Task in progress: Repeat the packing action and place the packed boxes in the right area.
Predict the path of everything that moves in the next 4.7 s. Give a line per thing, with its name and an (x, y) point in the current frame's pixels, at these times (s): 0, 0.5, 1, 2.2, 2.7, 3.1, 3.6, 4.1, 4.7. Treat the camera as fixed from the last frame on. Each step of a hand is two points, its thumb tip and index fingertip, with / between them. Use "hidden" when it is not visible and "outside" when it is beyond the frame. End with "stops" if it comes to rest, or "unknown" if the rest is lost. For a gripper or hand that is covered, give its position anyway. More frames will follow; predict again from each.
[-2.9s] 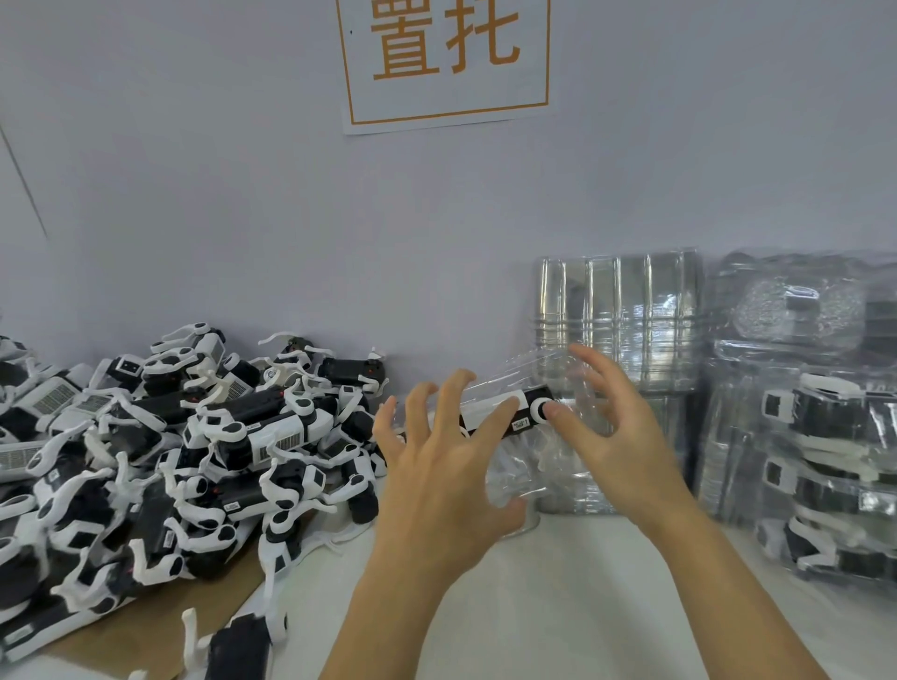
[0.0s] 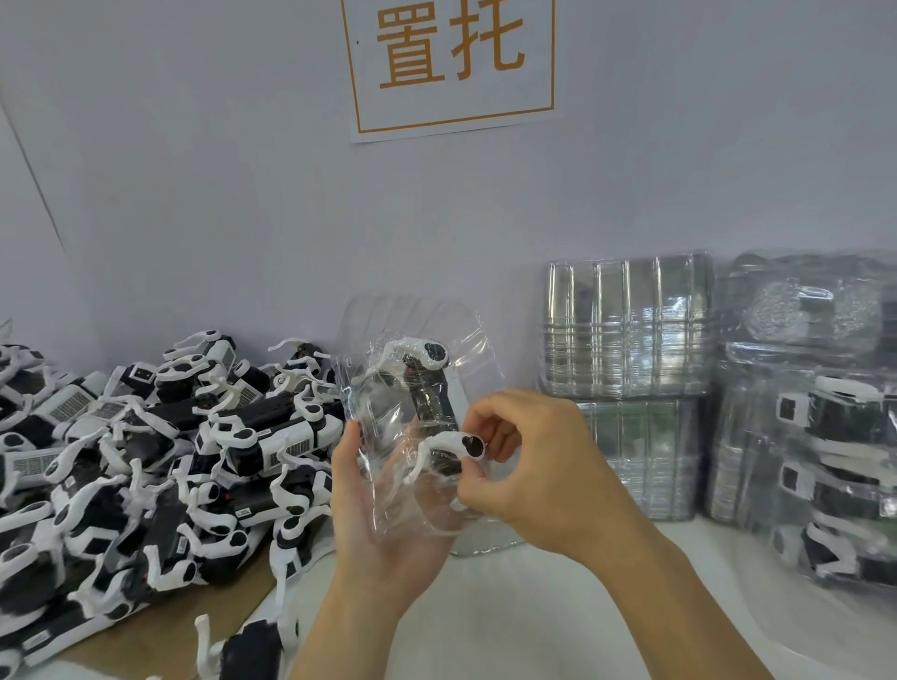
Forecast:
black and white toy robot dog: (432, 402) (430, 404) (452, 421) (538, 572) (516, 563) (518, 564) (532, 561) (563, 566) (519, 480)
clear plastic tray: (413, 421) (413, 426) (431, 438) (534, 609) (528, 605) (530, 607) (529, 598) (537, 629) (541, 482)
right hand: (465, 468)/(464, 448) (419, 479)/(406, 429) (471, 409)/(469, 356) (478, 549)/(476, 519) (507, 568)/(504, 561) (506, 579)/(485, 533) (505, 516)/(495, 492) (573, 502)/(553, 489) (608, 425)/(584, 414)

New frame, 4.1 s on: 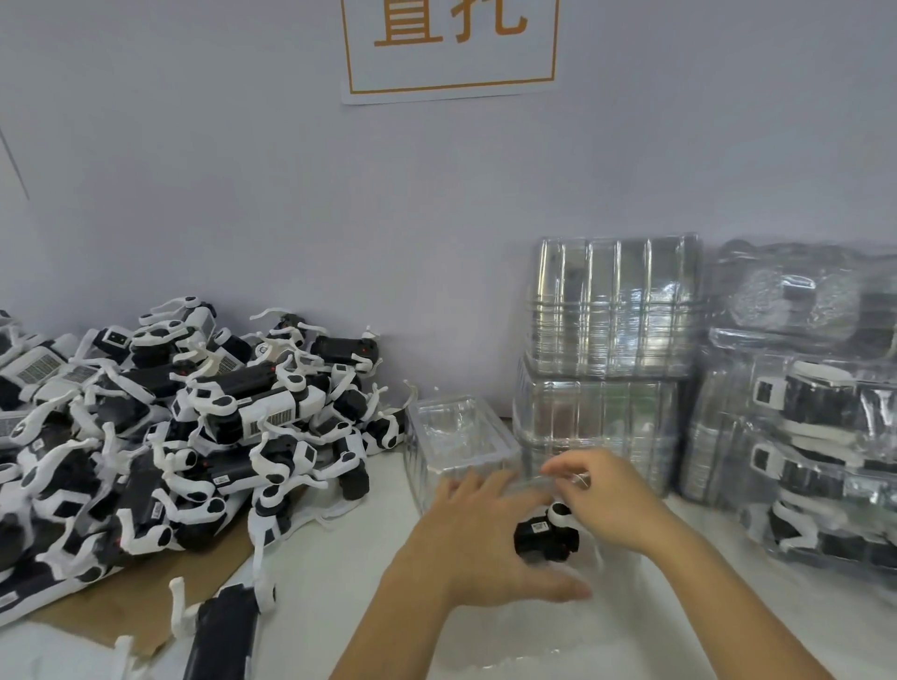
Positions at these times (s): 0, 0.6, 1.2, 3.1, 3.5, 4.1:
black and white toy robot dog: (540, 537) (502, 453) (431, 399) hidden hidden hidden
clear plastic tray: (512, 596) (523, 456) (415, 412) hidden hidden hidden
left hand: (581, 584)/(562, 481) (543, 511)/(508, 430) (365, 382)/(448, 398) unknown
right hand: (553, 477)/(533, 465) (591, 402)/(568, 391) (461, 437)/(455, 426) unknown

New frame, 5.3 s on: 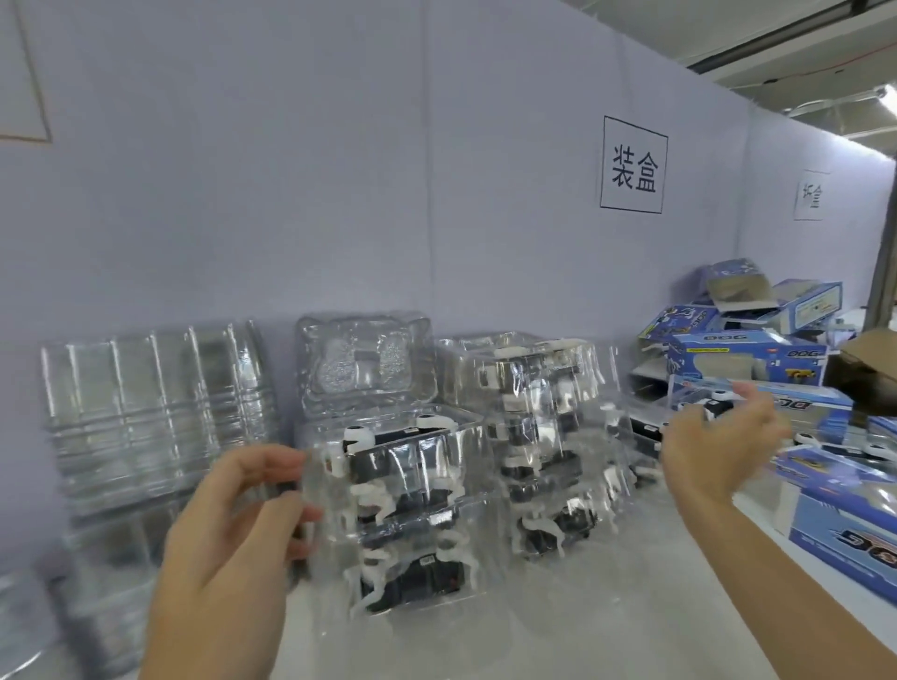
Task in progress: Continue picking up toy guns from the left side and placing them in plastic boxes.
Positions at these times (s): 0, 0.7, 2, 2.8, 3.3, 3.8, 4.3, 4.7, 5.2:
small stack of clear plastic trays: (14, 624) (14, 624) outside outside outside outside outside outside outside
clear plastic tray: hidden hidden hidden hidden hidden outside outside outside (85, 480)
left hand: (289, 494)/(313, 471) outside outside outside outside outside outside outside outside
right hand: (693, 411)/(733, 390) (233, 317)/(217, 279) outside outside outside outside outside (133, 453)/(86, 466) (234, 411)/(197, 411)

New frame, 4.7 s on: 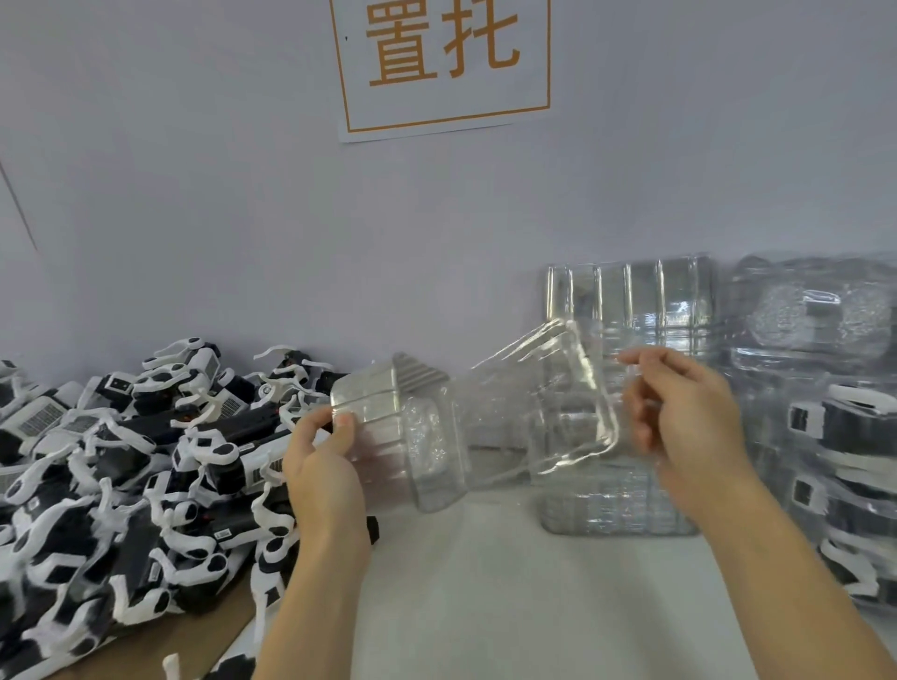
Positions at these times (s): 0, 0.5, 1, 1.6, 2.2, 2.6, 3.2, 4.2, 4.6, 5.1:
small stack of clear plastic trays: (399, 435) (449, 459) (471, 494) stops
clear plastic tray: (540, 404) (629, 374) (619, 361) (529, 437) (540, 510) (524, 584) (515, 623) stops
black and white toy robot dog: (261, 460) (261, 460) (261, 460) (261, 460) (261, 460) (261, 460) (271, 455) (329, 424) (479, 400) (521, 409)
left hand: (344, 411)/(346, 401) (423, 453)/(431, 429) (479, 510)/(425, 498) (415, 400)/(434, 400) (456, 452)/(444, 451) (437, 486)/(422, 505) (298, 512)/(278, 493) (246, 426)/(270, 415) (433, 402)/(441, 392) (287, 361)/(264, 349)
right hand: (640, 361)/(618, 363) (742, 339)/(727, 331) (730, 339)/(713, 333) (606, 394)/(595, 394) (571, 419)/(565, 429) (564, 498)/(570, 511) (560, 490)/(575, 499) (473, 448)/(461, 433) (465, 439)/(489, 379) (491, 441)/(511, 426)

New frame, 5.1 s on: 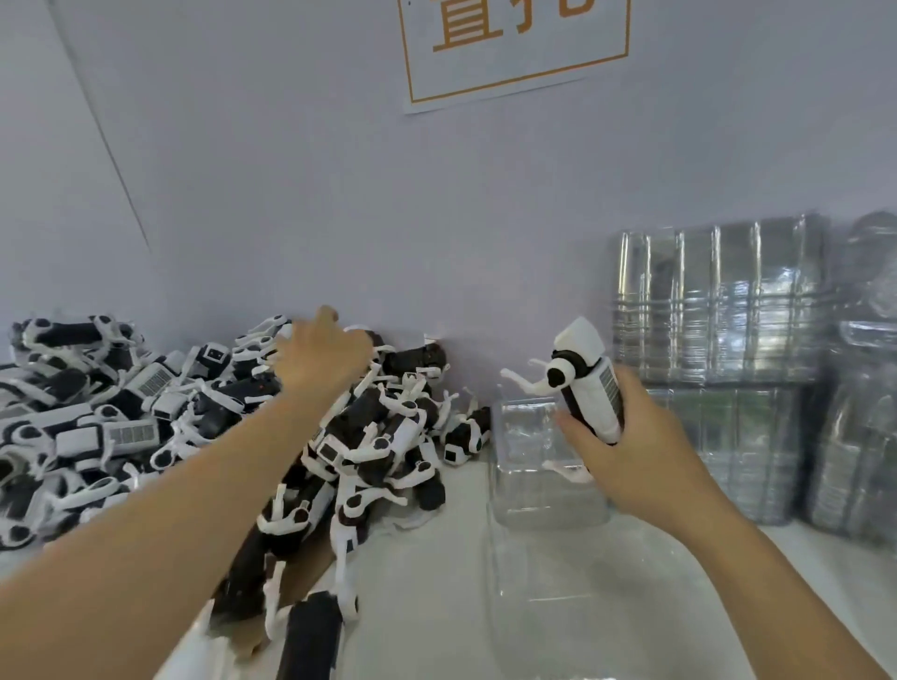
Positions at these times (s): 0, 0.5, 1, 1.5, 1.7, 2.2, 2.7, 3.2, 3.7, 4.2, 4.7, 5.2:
clear plastic tray: (596, 596) (596, 596) (596, 596) (596, 596) (596, 596) (596, 596) (596, 596) (596, 596) (596, 596) (596, 596) (650, 598) (656, 604)
black and white toy robot dog: (589, 383) (578, 385) (589, 380) (585, 383) (579, 381) (585, 393) (646, 389) (631, 436) (641, 422) (613, 503) (623, 528) (625, 527)
left hand: (357, 332)/(335, 321) (374, 411)/(356, 406) (303, 412)/(284, 378) (264, 402)/(224, 390) (232, 458)/(234, 445) (290, 394)/(301, 365) (555, 442)/(566, 429) (536, 493)/(553, 472) (525, 496)/(559, 464) (527, 497)/(562, 468) (520, 507)/(563, 476) (552, 482)/(575, 472)
right hand: (557, 414)/(579, 399) (546, 415)/(565, 407) (559, 414)/(574, 405) (555, 411)/(572, 399) (549, 411)/(565, 393) (576, 442)/(609, 395) (625, 424)/(636, 391) (625, 452)/(637, 440) (639, 429)/(635, 428) (617, 504)/(616, 497) (625, 542)/(613, 515) (631, 538)/(610, 515)

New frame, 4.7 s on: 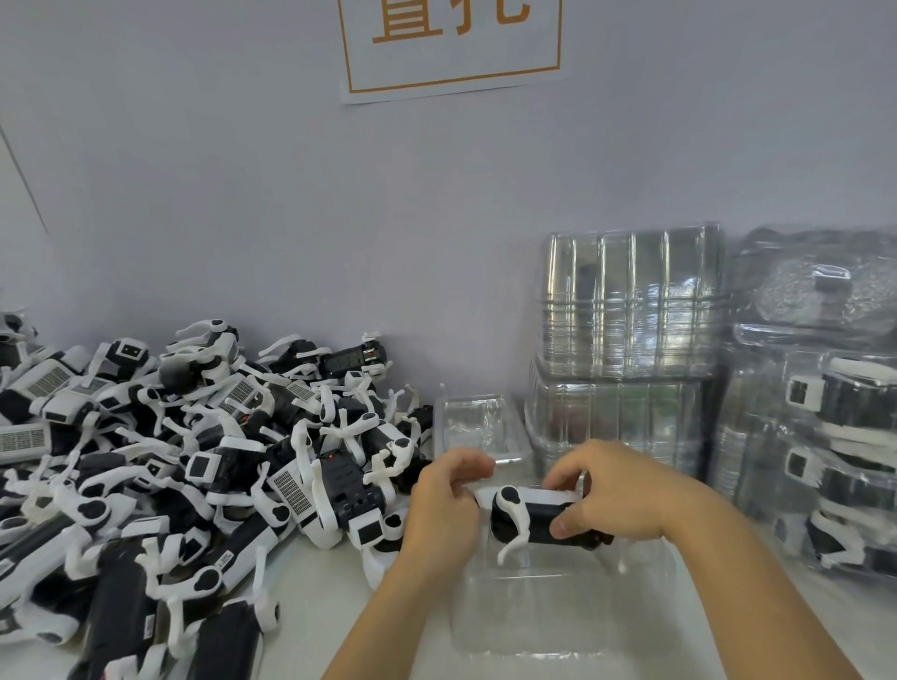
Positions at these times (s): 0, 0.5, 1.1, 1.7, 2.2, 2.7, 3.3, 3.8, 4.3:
clear plastic tray: (554, 575) (558, 579) (559, 575) (551, 575) (531, 576) (534, 574) stops
black and white toy robot dog: (544, 515) (547, 514) (549, 506) (542, 503) (522, 501) (523, 502) (525, 508) (525, 519) (523, 531)
left hand: (452, 501)/(494, 468) (483, 475)/(505, 465) (493, 469)/(511, 470) (487, 466)/(507, 471) (472, 464)/(487, 487) (475, 465)/(491, 478) (479, 474)/(479, 468) (470, 504)/(479, 478) (469, 505)/(473, 475)
right hand: (548, 528)/(538, 504) (554, 525)/(536, 504) (560, 514)/(537, 496) (552, 506)/(533, 486) (537, 497)/(514, 482) (537, 502)/(512, 475) (538, 505)/(515, 477) (538, 519)/(515, 490) (515, 514)/(495, 481)

